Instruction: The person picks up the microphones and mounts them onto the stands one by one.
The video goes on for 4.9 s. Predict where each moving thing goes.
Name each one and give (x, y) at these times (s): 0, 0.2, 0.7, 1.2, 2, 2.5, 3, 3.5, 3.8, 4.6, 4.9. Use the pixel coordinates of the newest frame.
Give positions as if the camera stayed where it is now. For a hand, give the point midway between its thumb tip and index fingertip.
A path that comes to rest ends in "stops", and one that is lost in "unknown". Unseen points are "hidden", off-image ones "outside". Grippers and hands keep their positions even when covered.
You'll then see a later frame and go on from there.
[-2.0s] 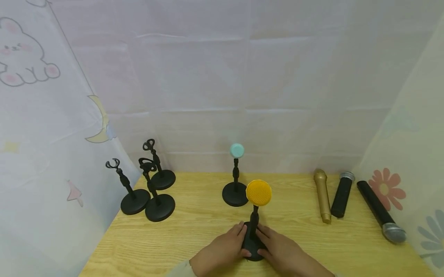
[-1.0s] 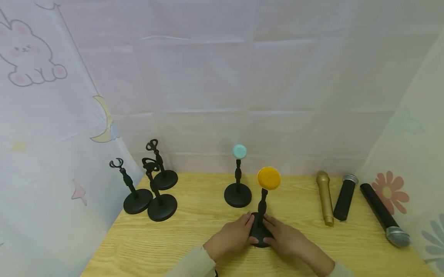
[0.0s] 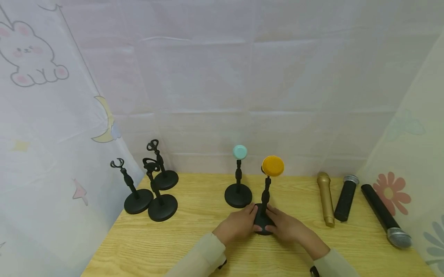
orange microphone: (272, 166) (272, 165) (276, 161) (278, 156) (278, 148) (277, 145) (277, 143) stops
black microphone stand: (264, 202) (265, 200) (267, 196) (270, 191) (269, 183) (269, 180) stops
left hand: (264, 219) (265, 217) (267, 214) (270, 208) (270, 200) (269, 196) (269, 195) (266, 204) (256, 210) (223, 216) (211, 218)
right hand: (271, 221) (271, 219) (273, 214) (275, 208) (275, 199) (273, 196) (273, 194) (273, 193) (277, 193) (297, 193) (306, 191)

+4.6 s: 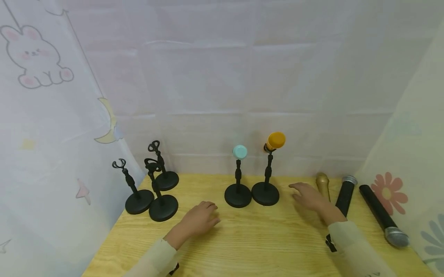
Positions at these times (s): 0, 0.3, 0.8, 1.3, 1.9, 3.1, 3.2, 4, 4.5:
black microphone stand: (157, 191) (157, 191) (157, 191) (157, 191) (157, 191) (159, 192) (159, 192) (164, 192) (175, 195)
left hand: (223, 216) (211, 218) (190, 219) (169, 222) (161, 209) (167, 207) (167, 207) (171, 208) (180, 212)
right hand: (296, 193) (305, 191) (318, 190) (326, 188) (329, 187) (328, 192) (328, 191) (328, 182) (325, 177)

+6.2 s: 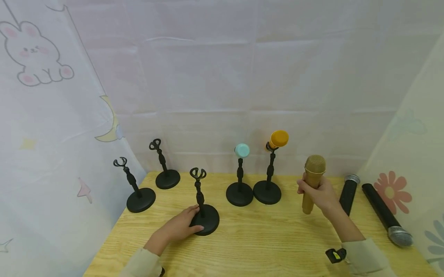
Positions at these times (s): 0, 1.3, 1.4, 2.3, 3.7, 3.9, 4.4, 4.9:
gold microphone: (312, 183) (302, 184) (302, 184) (296, 182) (284, 183) (283, 183) (276, 181) (271, 183)
black microphone stand: (201, 202) (218, 209) (219, 210) (235, 219) (250, 227) (251, 228) (254, 229) (257, 230)
left hand: (206, 218) (223, 227) (224, 228) (239, 236) (255, 246) (255, 246) (258, 247) (261, 248)
right hand: (306, 182) (295, 185) (294, 186) (287, 187) (273, 189) (271, 189) (264, 188) (259, 188)

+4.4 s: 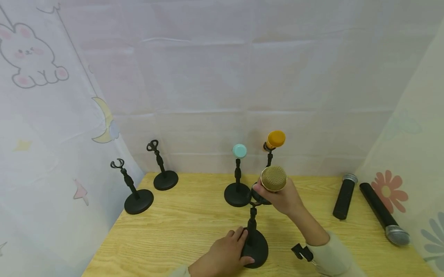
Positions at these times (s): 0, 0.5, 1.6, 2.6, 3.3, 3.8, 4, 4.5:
gold microphone: (273, 182) (268, 184) (264, 192) (265, 201) stops
right hand: (261, 189) (256, 188) (253, 193) (254, 195) (251, 197) (252, 199) (255, 200) (272, 208)

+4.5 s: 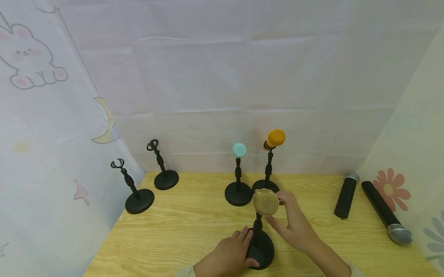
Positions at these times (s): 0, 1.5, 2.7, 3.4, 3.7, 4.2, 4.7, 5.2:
gold microphone: (266, 203) (263, 201) (244, 194) (233, 189) (231, 187) (225, 182) (220, 175) (214, 170)
black microphone stand: (257, 231) (255, 230) (241, 224) (233, 218) (232, 217) (228, 212) (223, 207) (219, 202)
left hand: (261, 250) (257, 249) (245, 243) (237, 238) (236, 236) (232, 231) (228, 226) (223, 221)
right hand: (272, 208) (261, 251) (249, 244) (241, 238) (239, 236) (235, 231) (231, 226) (226, 220)

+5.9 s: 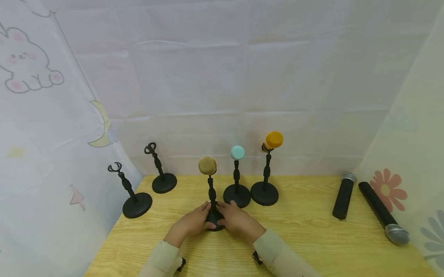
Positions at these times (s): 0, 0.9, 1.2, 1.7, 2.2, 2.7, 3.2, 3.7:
gold microphone: (207, 166) (201, 158) (201, 154) (201, 151) stops
black microphone stand: (213, 199) (207, 191) (207, 187) (207, 185) stops
right hand: (221, 216) (216, 208) (215, 205) (215, 202) (215, 199) (216, 198) (223, 201) (242, 201)

